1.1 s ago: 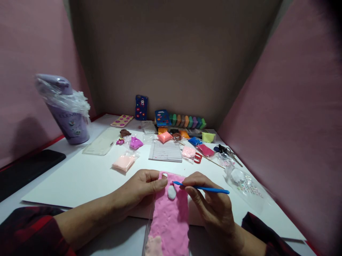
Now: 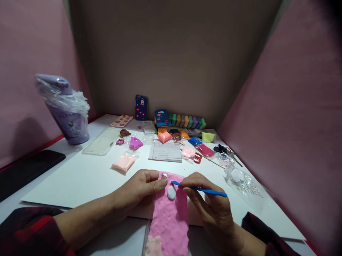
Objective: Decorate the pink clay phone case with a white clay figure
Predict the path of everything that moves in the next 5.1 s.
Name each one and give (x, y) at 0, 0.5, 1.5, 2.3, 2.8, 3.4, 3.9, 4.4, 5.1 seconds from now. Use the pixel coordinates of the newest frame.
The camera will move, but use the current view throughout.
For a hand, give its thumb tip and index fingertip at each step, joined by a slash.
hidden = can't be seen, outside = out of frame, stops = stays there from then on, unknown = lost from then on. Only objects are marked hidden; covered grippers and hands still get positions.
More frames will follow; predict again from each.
blue sculpting tool: (199, 188) (200, 188) (201, 187) (200, 188) (200, 188) (206, 177) (208, 174) (199, 179) (200, 177)
left hand: (173, 180)/(174, 196) (171, 178)/(178, 195) (171, 178)/(179, 189) (172, 178)/(176, 194) (173, 178)/(176, 195) (171, 177)/(176, 188) (169, 178)/(168, 191) (170, 177)/(175, 187) (169, 175)/(177, 184)
right hand: (187, 188)/(182, 186) (189, 187)/(184, 185) (190, 187)/(185, 185) (189, 188)/(183, 186) (189, 187)/(184, 185) (193, 174)/(191, 173) (197, 171)/(192, 169) (186, 174)/(184, 174) (189, 171)/(186, 175)

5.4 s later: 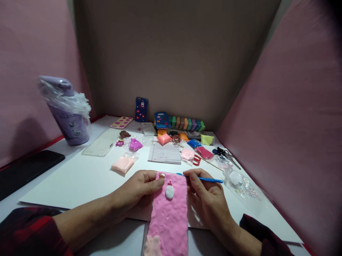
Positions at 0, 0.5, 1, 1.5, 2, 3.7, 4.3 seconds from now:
pink clay-covered phone case: (168, 216) (169, 218) (169, 218) (170, 219) (169, 219) (173, 215) (169, 224)
blue sculpting tool: (199, 178) (199, 180) (199, 182) (199, 182) (197, 182) (198, 182) (194, 189)
right hand: (189, 172)/(185, 176) (186, 178)/(184, 176) (184, 178)/(184, 178) (188, 174)/(183, 177) (186, 172)/(182, 176) (184, 177)/(184, 179) (179, 186)/(178, 186)

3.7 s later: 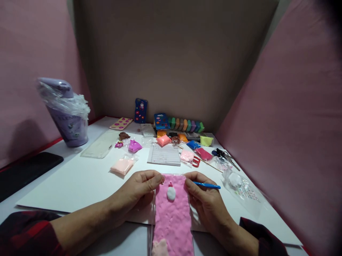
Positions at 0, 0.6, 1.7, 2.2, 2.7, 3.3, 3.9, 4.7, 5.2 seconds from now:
pink clay-covered phone case: (173, 218) (169, 227) (169, 227) (167, 227) (165, 228) (167, 228) (166, 227) (167, 222) (166, 224)
blue sculpting tool: (197, 183) (193, 191) (192, 190) (191, 190) (189, 190) (191, 190) (191, 190) (200, 183) (200, 193)
right hand: (184, 179)/(184, 181) (179, 188)/(178, 188) (177, 186)/(176, 187) (177, 185)/(176, 189) (176, 186)/(175, 191) (176, 185)/(176, 189) (176, 185)/(176, 190) (190, 174)/(185, 180) (189, 190)/(186, 188)

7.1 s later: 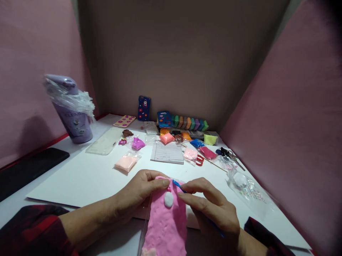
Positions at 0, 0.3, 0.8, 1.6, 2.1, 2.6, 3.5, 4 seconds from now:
pink clay-covered phone case: (167, 223) (165, 223) (166, 223) (165, 223) (166, 223) (165, 223) (172, 220) (178, 219)
blue sculpting tool: (196, 203) (195, 204) (195, 205) (182, 193) (183, 191) (178, 188) (203, 178) (198, 175)
left hand: (174, 183)/(180, 184) (173, 182)/(179, 184) (173, 183)/(180, 185) (174, 184)/(179, 187) (174, 182)/(180, 186) (174, 181)/(180, 185) (173, 175)/(175, 181) (170, 173)/(169, 176)
right hand: (194, 200)/(179, 197) (192, 201)/(178, 196) (191, 205)/(178, 198) (187, 208)/(177, 197) (192, 207)/(180, 196) (190, 208)/(175, 194) (196, 176)/(186, 172) (189, 177)/(182, 173)

